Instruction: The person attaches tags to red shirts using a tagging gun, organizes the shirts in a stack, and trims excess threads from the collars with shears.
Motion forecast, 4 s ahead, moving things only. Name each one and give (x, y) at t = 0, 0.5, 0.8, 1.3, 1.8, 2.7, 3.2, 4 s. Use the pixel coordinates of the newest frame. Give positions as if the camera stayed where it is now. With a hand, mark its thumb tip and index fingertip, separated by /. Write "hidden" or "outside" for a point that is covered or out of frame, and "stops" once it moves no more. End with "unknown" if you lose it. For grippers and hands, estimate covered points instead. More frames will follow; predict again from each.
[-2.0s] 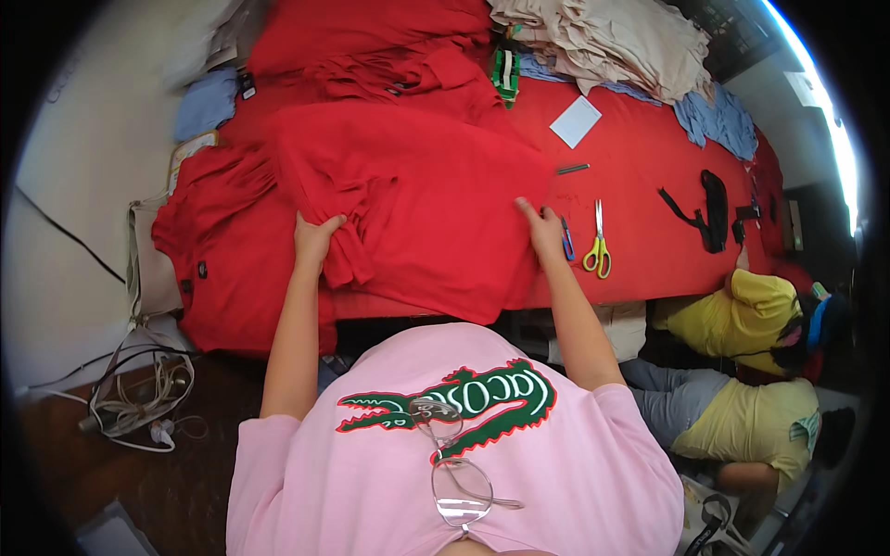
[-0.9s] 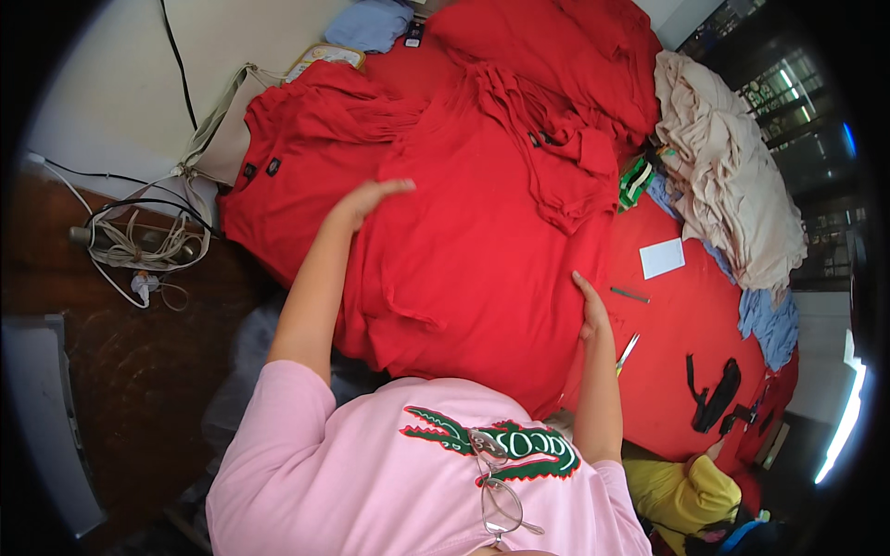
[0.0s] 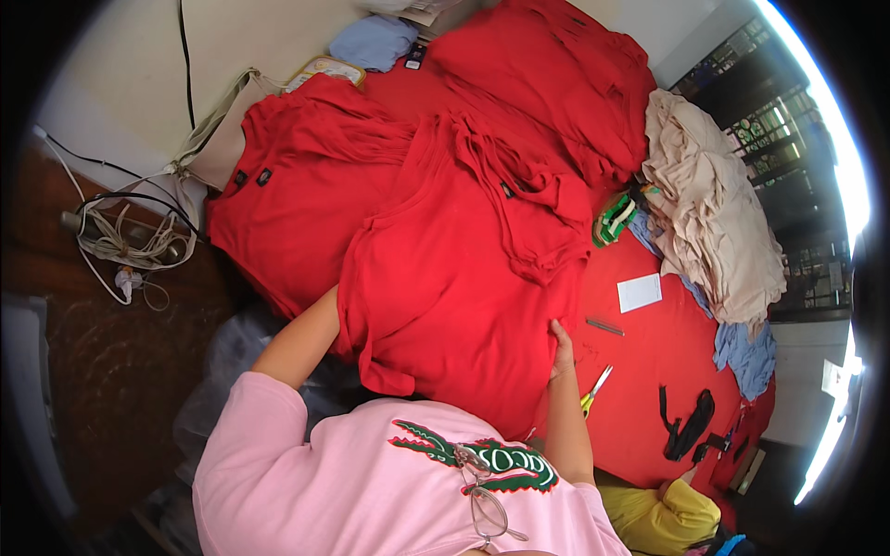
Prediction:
stack of red shirts: (466, 278) (469, 281) (500, 262) (461, 340) (142, 227) (290, 192) (316, 192) (296, 180)
stack of red shirts: (549, 83) (549, 83) (549, 83) (549, 83) (549, 83) (549, 83) (549, 83) (542, 60)
right hand: (552, 320)/(534, 316) (583, 333)/(572, 315) (770, 347)/(758, 302) (753, 214)/(728, 202) outside (405, 139)/(412, 117) (409, 292)/(410, 257) (568, 121)/(561, 133)

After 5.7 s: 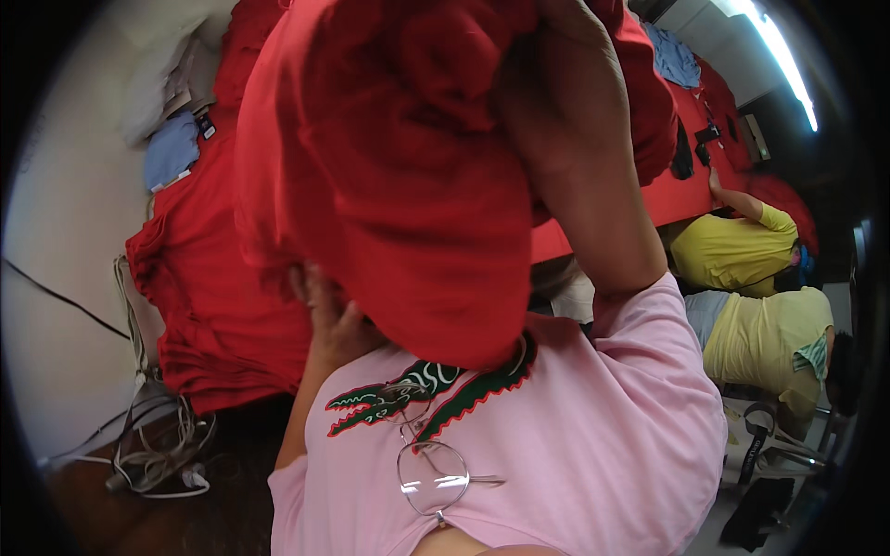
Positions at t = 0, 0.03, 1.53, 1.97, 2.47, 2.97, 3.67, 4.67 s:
stack of red shirts: (410, 160) (413, 181) (399, 188) (390, 190) (405, 182) (391, 176) (366, 191) (400, 186)
green marker pen: (522, 123) (522, 123) (522, 123) (531, 139) (518, 175) (496, 134) (435, 151) (578, 180)
green pen cap: hidden hidden hidden hidden hidden (431, 198) (393, 188) (517, 221)
left hand: (402, 313)/(324, 249) (430, 317)/(380, 244) (315, 232)/(300, 207) (487, 234)/(484, 215) (432, 222)/(423, 211) (451, 200)/(446, 215) (411, 181)/(402, 188) (514, 227)/(508, 217)
right hand: outside outside (567, 213)/(564, 215) (523, 140)/(539, 149) (511, 178)/(507, 184) (488, 144)/(481, 151) (427, 168)/(431, 168) (563, 183)/(555, 179)

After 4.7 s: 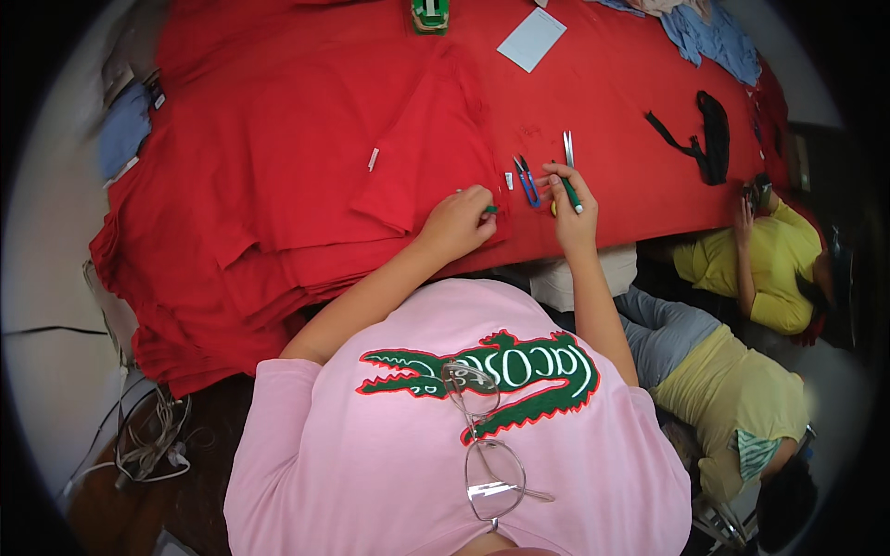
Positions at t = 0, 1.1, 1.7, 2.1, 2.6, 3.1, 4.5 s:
stack of red shirts: (348, 167) (315, 157) (338, 168) (356, 162) (330, 155) stops
green marker pen: (569, 190) (386, 138) (579, 155) (571, 192) (457, 135) (434, 144) (403, 154)
green pen cap: (489, 211) (339, 157) (446, 206) (483, 212) (333, 222) (370, 165) (343, 177)
left hand: (485, 217)/(479, 207) (361, 148)/(349, 158) (451, 208)/(441, 198) (479, 225)/(474, 216) (353, 210)/(340, 223) (404, 175)/(381, 172) (374, 164)/(356, 178)
right hand: (554, 176)/(546, 167) (375, 147)/(375, 142) (558, 141)/(552, 133) (553, 175)/(544, 166) (437, 127)/(421, 116) (414, 146)/(416, 146) (391, 160)/(398, 156)

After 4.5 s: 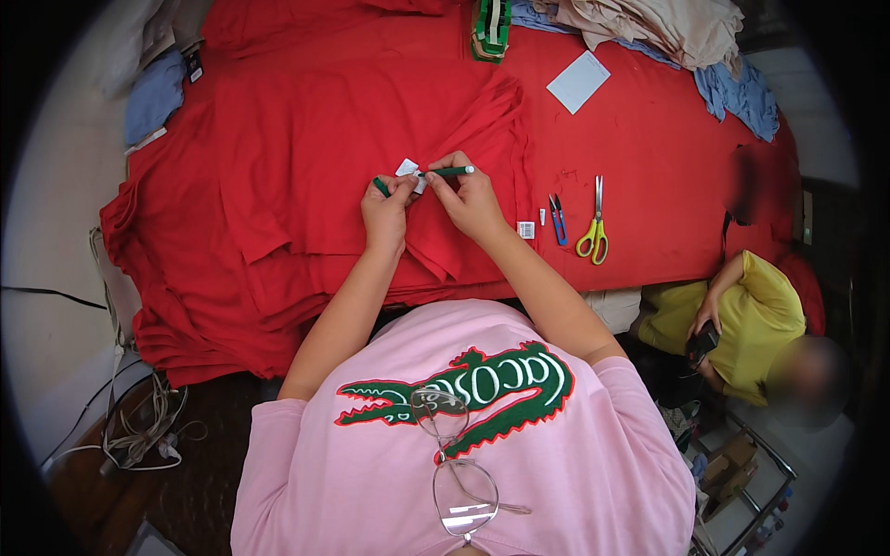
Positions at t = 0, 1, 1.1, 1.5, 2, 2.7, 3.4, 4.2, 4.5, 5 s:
stack of red shirts: (369, 167) (390, 150) (385, 146) (381, 150) (382, 151) (383, 154) (369, 149) (365, 152) (370, 147) (383, 157)
green marker pen: (448, 172) (579, 184) (559, 176) (478, 164) (601, 169) (549, 198) (514, 149) (459, 136) (481, 128) (623, 185)
green pen cap: (381, 186) (491, 184) (462, 185) (417, 184) (397, 167) (500, 240) (377, 200) (392, 155) (397, 156) (521, 222)
left hand: (413, 178)/(394, 189) (509, 200)/(494, 193) (490, 194)/(471, 192) (442, 181)/(427, 192) (418, 164)/(407, 175) (497, 233)/(497, 221) (409, 192)/(390, 205) (419, 148)/(405, 160) (420, 147)/(408, 161) (507, 237)/(506, 223)
right hand: (433, 177)/(439, 173) (563, 183)/(564, 177) (540, 176)/(541, 171) (462, 171)/(467, 167) (583, 156)/(576, 149) (528, 189)/(544, 184) (495, 149)/(493, 143) (444, 139)/(446, 138) (466, 130)/(465, 127) (611, 176)/(609, 171)

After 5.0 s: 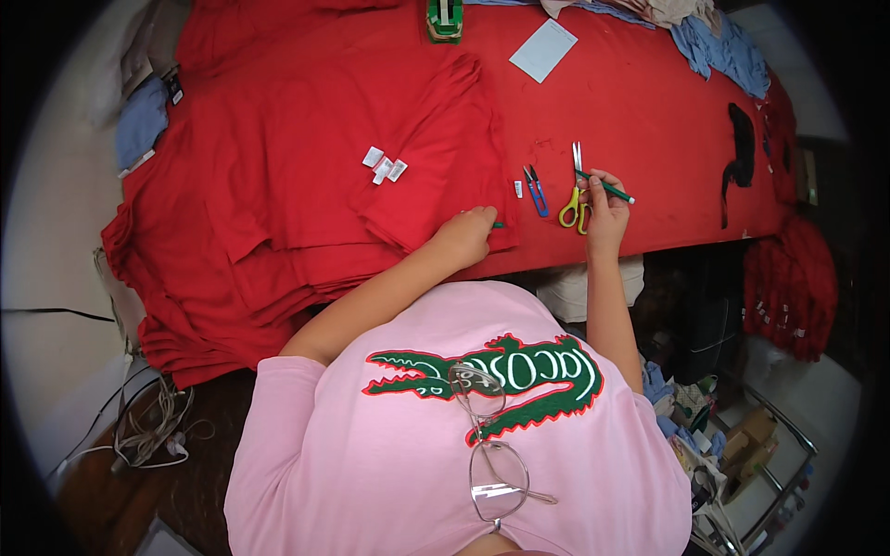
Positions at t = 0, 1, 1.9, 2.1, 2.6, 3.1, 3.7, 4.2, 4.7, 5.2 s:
stack of red shirts: (355, 167) (335, 159) (345, 167) (351, 169) (347, 162) (335, 162) (334, 163) (351, 166) (354, 162) (333, 166)
green marker pen: (606, 186) (429, 143) (601, 156) (617, 191) (483, 152) (446, 130) (421, 143) (605, 166) (539, 175) (439, 127)
green pen cap: (498, 225) (357, 171) (473, 211) (517, 234) (357, 206) (404, 172) (354, 170) (488, 213) (412, 200) (394, 180)
left hand: (484, 240)/(481, 226) (377, 166)/(364, 176) (470, 206)/(465, 203) (506, 225)/(508, 223) (378, 198)/(365, 210) (404, 172)/(392, 177) (384, 157)/(367, 172) (487, 210)/(485, 205) (428, 200)/(426, 198) (411, 177)/(394, 183)
right hand: (593, 177)/(591, 170) (412, 143)/(410, 141) (586, 146)/(583, 139) (606, 179)/(603, 171) (472, 149)/(463, 145) (431, 128)/(426, 124) (405, 147)/(407, 145) (590, 153)/(586, 146) (526, 171)/(517, 166) (428, 124)/(418, 121)

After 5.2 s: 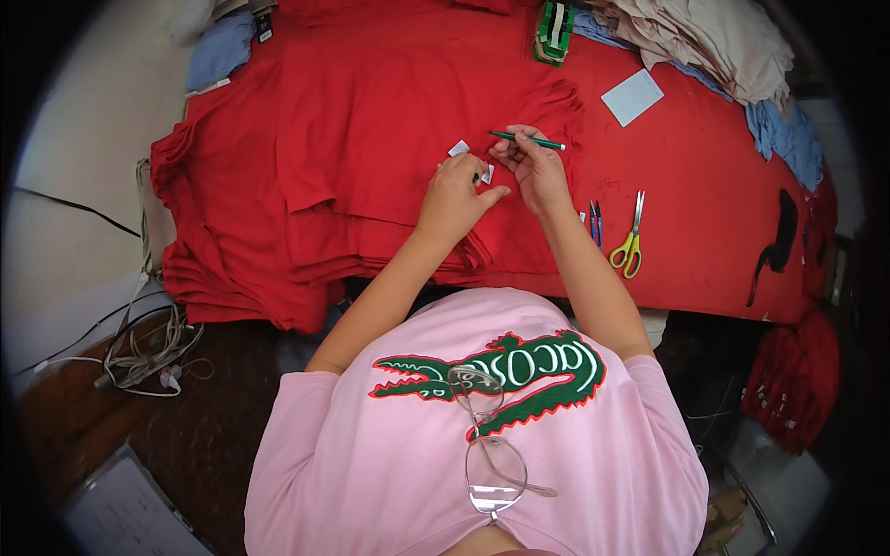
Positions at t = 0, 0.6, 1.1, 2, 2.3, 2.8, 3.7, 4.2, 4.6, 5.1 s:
green marker pen: (530, 140) (512, 162) (657, 209) (532, 144) (534, 149) (512, 156) (653, 246) (540, 154) (537, 147) (524, 144)
green pen cap: (476, 178) (450, 168) (538, 245) (422, 202) (480, 170) (440, 156) (426, 178) (417, 193) (465, 145) (458, 144)
left hand: (492, 180)/(475, 180) (478, 162)/(460, 175) (543, 239)/(544, 233) (442, 200)/(425, 204) (490, 174)/(471, 172) (474, 154)/(450, 158) (563, 266)/(563, 253) (445, 188)/(428, 192) (490, 149)/(469, 149) (481, 143)/(467, 147)
right hand: (520, 135)/(512, 129) (498, 162)/(501, 160) (646, 195)/(642, 187) (525, 139)/(516, 135) (521, 142)/(509, 135) (493, 156)/(493, 155) (650, 237)/(646, 232) (529, 149)/(525, 146) (523, 140)/(521, 137) (505, 141)/(506, 140)

